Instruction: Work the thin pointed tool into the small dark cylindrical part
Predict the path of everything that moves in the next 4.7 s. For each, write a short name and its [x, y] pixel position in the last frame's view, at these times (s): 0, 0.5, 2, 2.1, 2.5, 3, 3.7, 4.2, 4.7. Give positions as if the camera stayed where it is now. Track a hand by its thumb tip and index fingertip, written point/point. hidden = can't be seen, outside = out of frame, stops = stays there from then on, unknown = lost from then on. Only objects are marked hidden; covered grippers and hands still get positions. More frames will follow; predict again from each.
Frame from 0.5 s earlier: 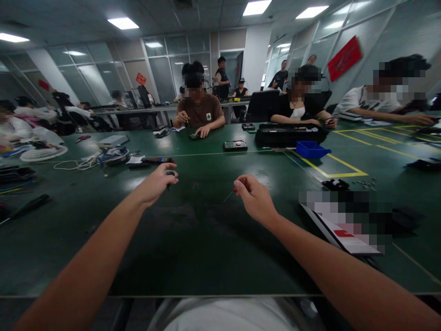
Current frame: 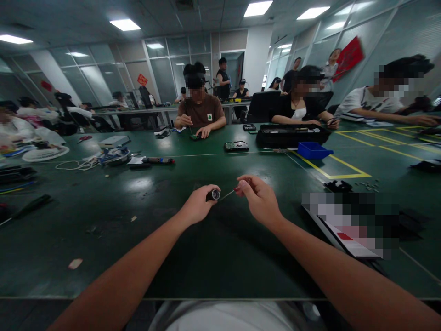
right hand: [241, 181]/[237, 182] [240, 182]/[237, 181] [247, 174]/[244, 181] [246, 175]/[243, 180] [243, 177]/[240, 182] [238, 183]/[236, 187] [239, 183]/[234, 186] [245, 175]/[242, 181] [246, 174]/[243, 179]

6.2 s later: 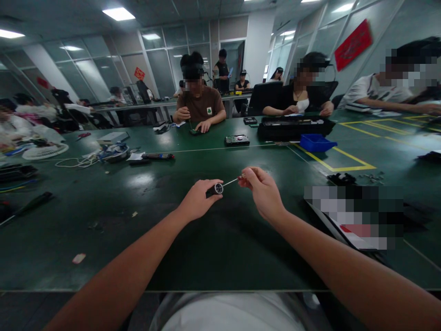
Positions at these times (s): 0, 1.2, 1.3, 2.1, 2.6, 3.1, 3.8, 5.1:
right hand: [246, 169]/[243, 174] [239, 173]/[241, 181] [240, 176]/[239, 180] [242, 176]/[237, 171] [249, 167]/[247, 174] [245, 169]/[242, 174] [241, 175]/[238, 182] [247, 169]/[244, 173]

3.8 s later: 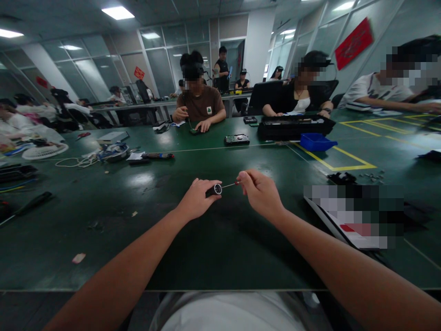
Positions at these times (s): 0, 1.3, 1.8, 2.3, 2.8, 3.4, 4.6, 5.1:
right hand: [241, 174]/[237, 181] [247, 168]/[244, 173] [248, 170]/[245, 174] [244, 170]/[243, 174] [239, 173]/[241, 178] [243, 175]/[237, 174] [245, 169]/[243, 174] [245, 172]/[243, 176]

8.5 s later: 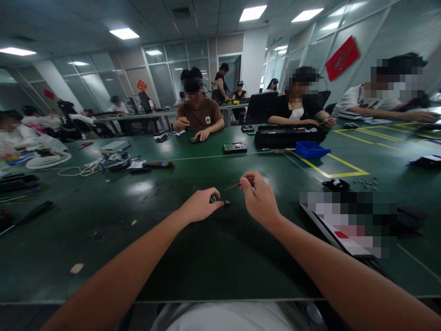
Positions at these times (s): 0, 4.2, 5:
small dark cylindrical part with silver rim: [215, 200] hidden [205, 181]
right hand: [243, 178]/[241, 181] [237, 181]/[237, 184] [231, 184]/[237, 191]

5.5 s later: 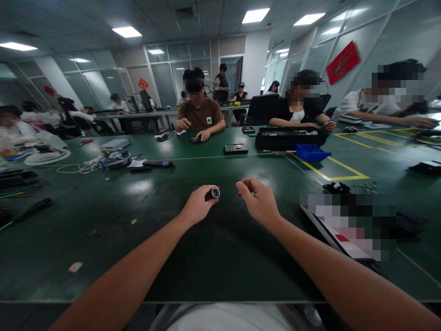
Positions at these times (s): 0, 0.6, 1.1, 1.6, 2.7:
right hand: [238, 182]/[238, 189] [239, 183]/[237, 183] [236, 184]/[239, 191] [238, 184]/[235, 186] [247, 176]/[243, 181]

